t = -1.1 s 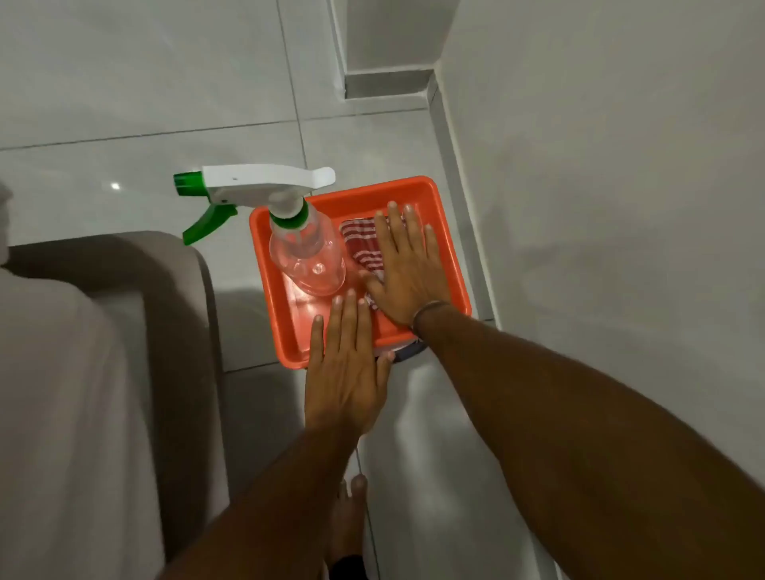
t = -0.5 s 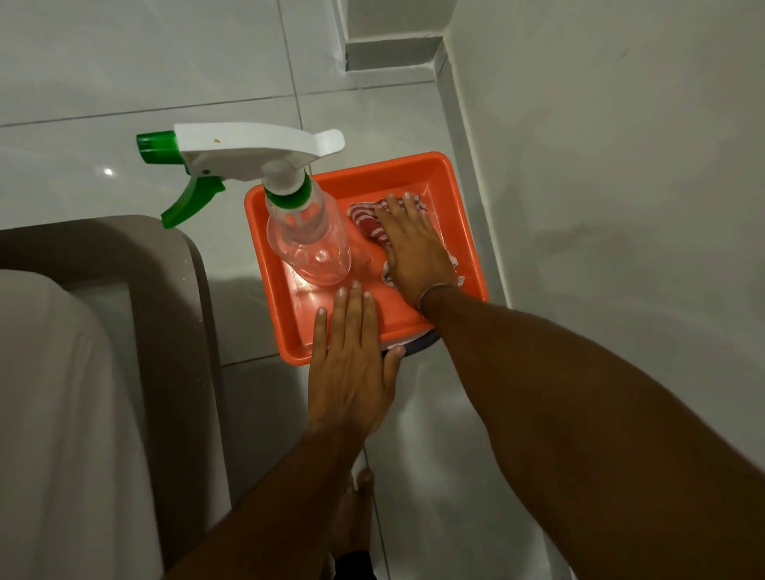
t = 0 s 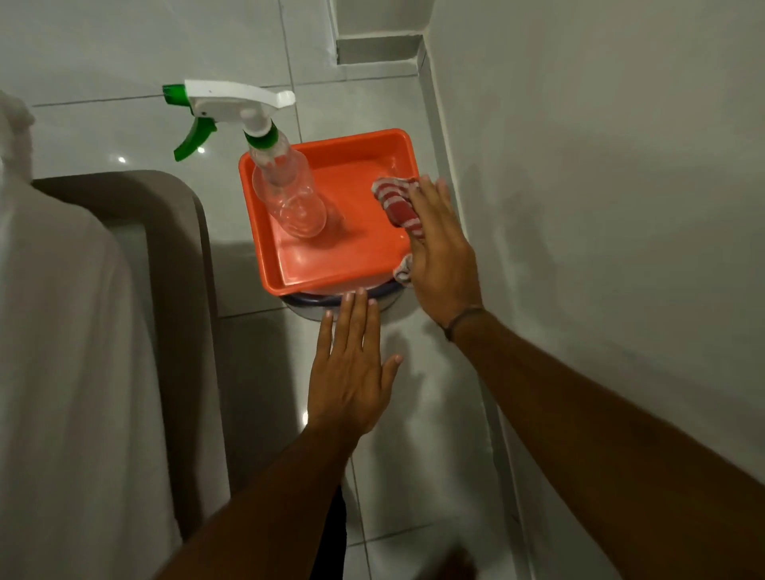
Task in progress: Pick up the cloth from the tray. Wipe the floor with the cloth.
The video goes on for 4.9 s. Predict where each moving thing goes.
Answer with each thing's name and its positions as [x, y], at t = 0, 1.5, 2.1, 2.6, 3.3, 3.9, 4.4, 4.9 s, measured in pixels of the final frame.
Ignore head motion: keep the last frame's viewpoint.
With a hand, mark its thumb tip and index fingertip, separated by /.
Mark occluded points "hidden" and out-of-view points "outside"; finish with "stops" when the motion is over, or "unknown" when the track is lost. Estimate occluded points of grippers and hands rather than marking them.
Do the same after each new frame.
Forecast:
red and white checked cloth: [402, 215] [437, 400] [460, 392] [470, 451] [486, 523] [455, 364] [475, 470] [458, 379]
left hand: [397, 353]/[368, 306] [411, 433]/[397, 404] stops
right hand: [418, 237]/[429, 195] [428, 412]/[435, 387] [455, 401]/[465, 380] [466, 463]/[476, 440] [478, 532]/[490, 509] [448, 373]/[460, 352] [469, 478]/[475, 458] [449, 391]/[462, 369]

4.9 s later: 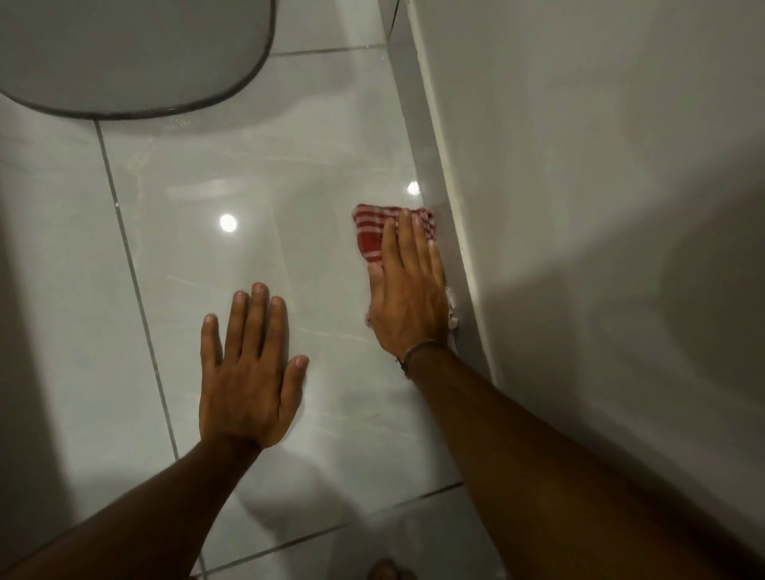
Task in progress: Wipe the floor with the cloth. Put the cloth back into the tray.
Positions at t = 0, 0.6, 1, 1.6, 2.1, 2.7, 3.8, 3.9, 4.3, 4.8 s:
red and white checked cloth: [392, 244] [410, 328] [419, 356] [425, 374] [429, 393] [396, 258] hidden hidden hidden outside
right hand: [374, 268]/[398, 225] [396, 352]/[414, 310] [398, 395]/[431, 339] [411, 396]/[441, 355] [414, 411]/[445, 371] [381, 289]/[407, 248] unknown

